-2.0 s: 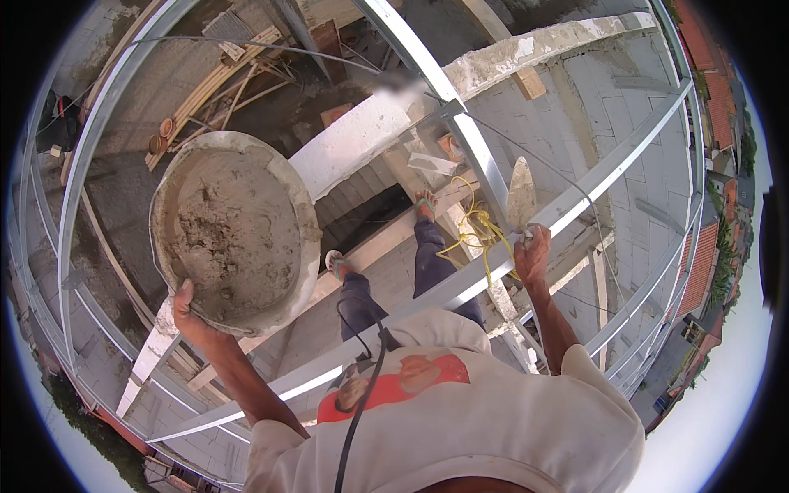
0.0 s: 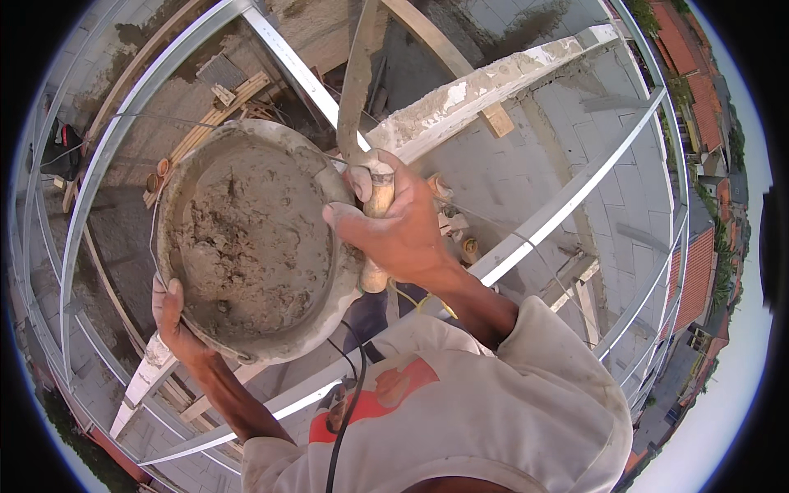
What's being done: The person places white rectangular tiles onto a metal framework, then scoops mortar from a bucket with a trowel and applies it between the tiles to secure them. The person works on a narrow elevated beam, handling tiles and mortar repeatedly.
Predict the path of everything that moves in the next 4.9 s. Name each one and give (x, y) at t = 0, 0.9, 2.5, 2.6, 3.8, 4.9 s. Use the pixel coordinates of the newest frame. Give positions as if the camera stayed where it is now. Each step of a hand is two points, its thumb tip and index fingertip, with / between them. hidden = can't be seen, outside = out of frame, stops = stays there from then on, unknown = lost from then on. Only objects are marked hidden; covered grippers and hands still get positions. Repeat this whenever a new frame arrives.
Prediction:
mortar bucket: (256, 240) (506, 66) (540, 62) (539, 57) (545, 62) (529, 55)
wooden-handled trowel: (364, 154) (588, 71) (592, 77) (592, 76) (600, 97) (571, 65)
left hand: (173, 283)/(175, 252) (488, 45)/(483, 44) (521, 38)/(509, 42) (519, 36)/(503, 42) (387, 287)/(381, 273) (512, 103)/(528, 72)
right hand: (333, 212)/(345, 184) (568, 73)/(572, 70) (580, 71)/(582, 76) (581, 68)/(582, 74) (587, 86)/(588, 92) (580, 71)/(581, 69)

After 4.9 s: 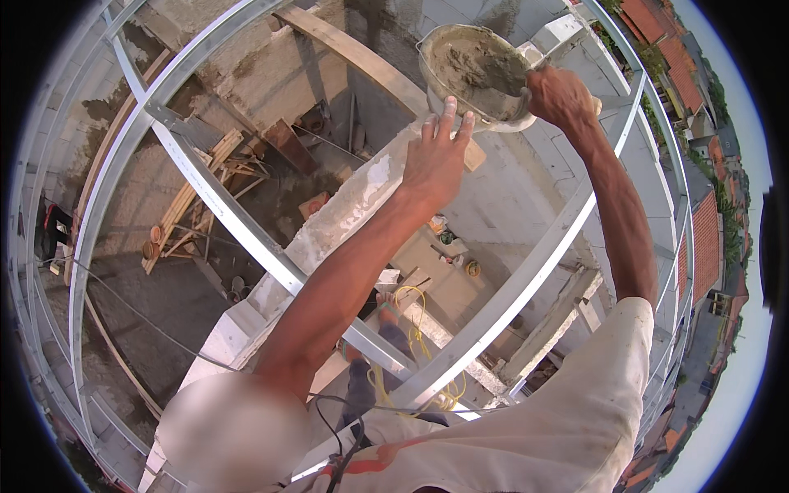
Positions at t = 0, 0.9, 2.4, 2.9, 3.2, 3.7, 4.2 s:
wooden-handled trowel: (528, 86) (524, 102) (508, 99) (520, 109) (522, 111) (545, 82) (537, 92)
right hand: (542, 93)/(544, 89) (532, 106)/(537, 99) (511, 104)/(524, 99) (513, 105)/(528, 121) (524, 94)/(534, 121) (558, 94)/(566, 90) (544, 109)/(544, 104)

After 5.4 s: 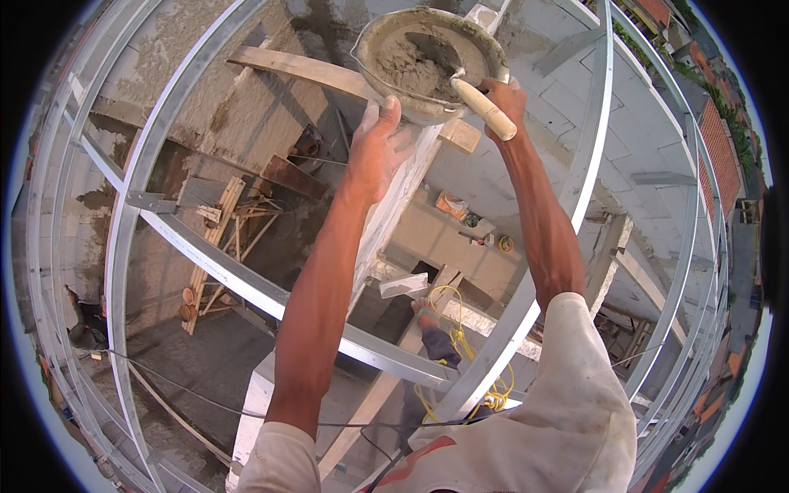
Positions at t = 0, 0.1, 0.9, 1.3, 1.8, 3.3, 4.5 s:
left hand: (391, 99)/(379, 105) (392, 85)/(396, 95) (407, 115)/(381, 106) (434, 299)/(421, 266) (418, 368)/(404, 358) (414, 338)/(403, 338) (470, 409)/(458, 365)
right hand: (478, 84)/(480, 80) (475, 84)/(477, 79) (484, 64)/(477, 71) (490, 55)/(474, 69) (503, 62)/(483, 77) (521, 74)/(499, 98) (521, 286)/(528, 275)

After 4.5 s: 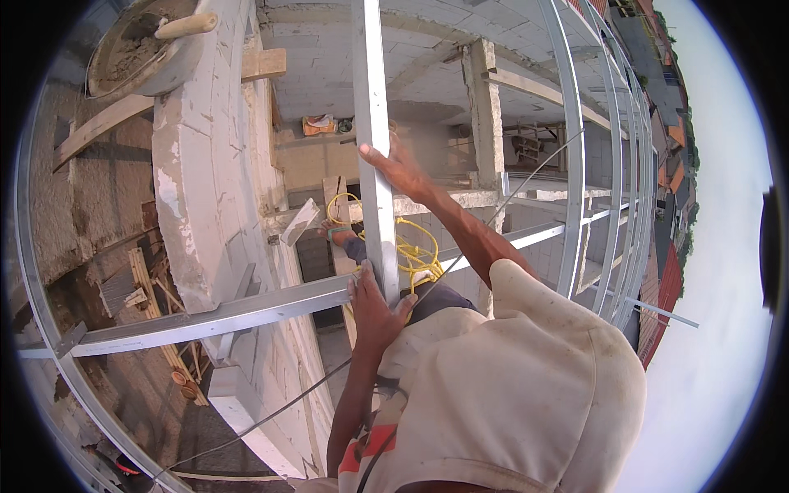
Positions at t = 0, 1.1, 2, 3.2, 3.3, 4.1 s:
left hand: (408, 297)/(363, 264) (380, 293)/(351, 260) (359, 295)/(337, 267) (415, 234)/(406, 215) (423, 231)/(414, 215) (533, 232)/(527, 229)
right hand: (362, 152)/(371, 138) (514, 227)/(511, 232) (493, 233)/(500, 239) (555, 264)/(573, 262) (564, 268)/(583, 266) (547, 281)/(550, 281)

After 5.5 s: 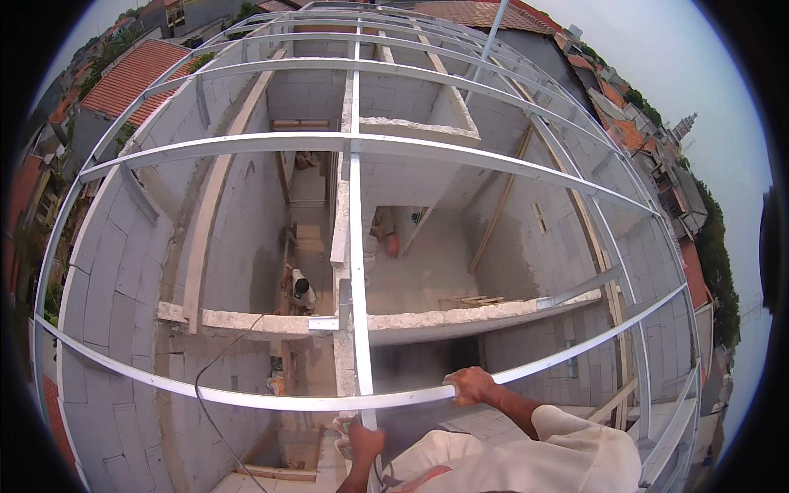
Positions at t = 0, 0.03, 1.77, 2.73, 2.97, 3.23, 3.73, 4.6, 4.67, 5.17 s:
left hand: (377, 430)/(363, 418) (377, 432)/(364, 420) (385, 440)/(368, 430) (400, 438)/(377, 425) (395, 436)/(375, 424) (397, 431)/(376, 420) (391, 425)/(379, 419) (374, 448)/(362, 439) (345, 444)/(335, 436) (329, 430)/(320, 440)
right hand: (450, 402)/(447, 386) (450, 403)/(447, 387) (458, 406)/(455, 389) (443, 409)/(439, 391) (443, 409)/(439, 394) (433, 400)/(419, 371) (378, 324)/(371, 324) (366, 349)/(356, 345) (363, 350)/(353, 346) (313, 234)/(294, 218)

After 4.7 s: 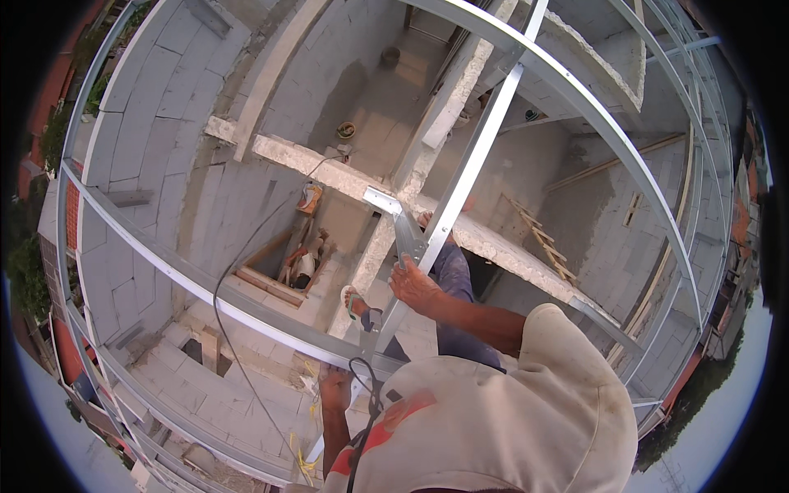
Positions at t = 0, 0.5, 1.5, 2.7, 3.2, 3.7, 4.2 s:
left hand: (339, 370)/(335, 352) (332, 349)/(321, 350) (339, 333)/(327, 350) (331, 336)/(317, 348) (336, 338)/(321, 351) (330, 334)/(318, 350) (327, 339)/(312, 356)
right hand: (403, 289)/(396, 276) (411, 159)/(394, 119) (440, 26)/(452, 17) (446, 14)/(448, 5) (446, 16)/(449, 6) (442, 13)/(454, 1) (439, 17)/(451, 2)

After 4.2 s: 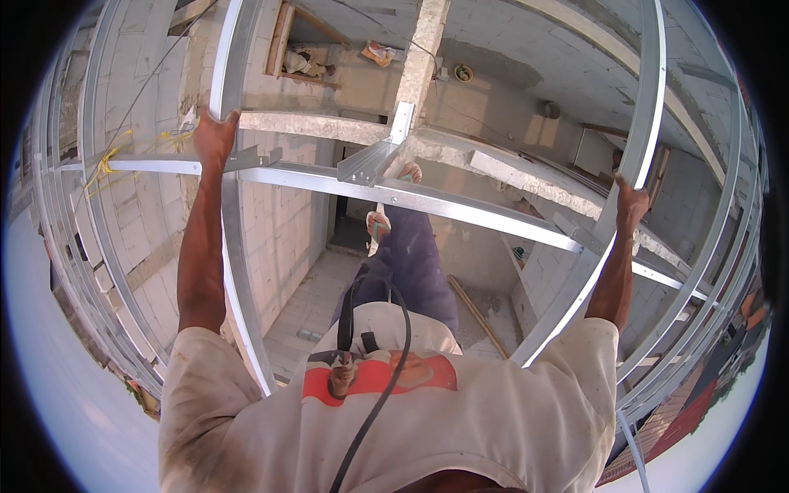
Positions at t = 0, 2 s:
left hand: (239, 112)/(215, 105) (270, 266)/(269, 242)
right hand: (616, 173)/(631, 186) (44, 275)/(42, 262)

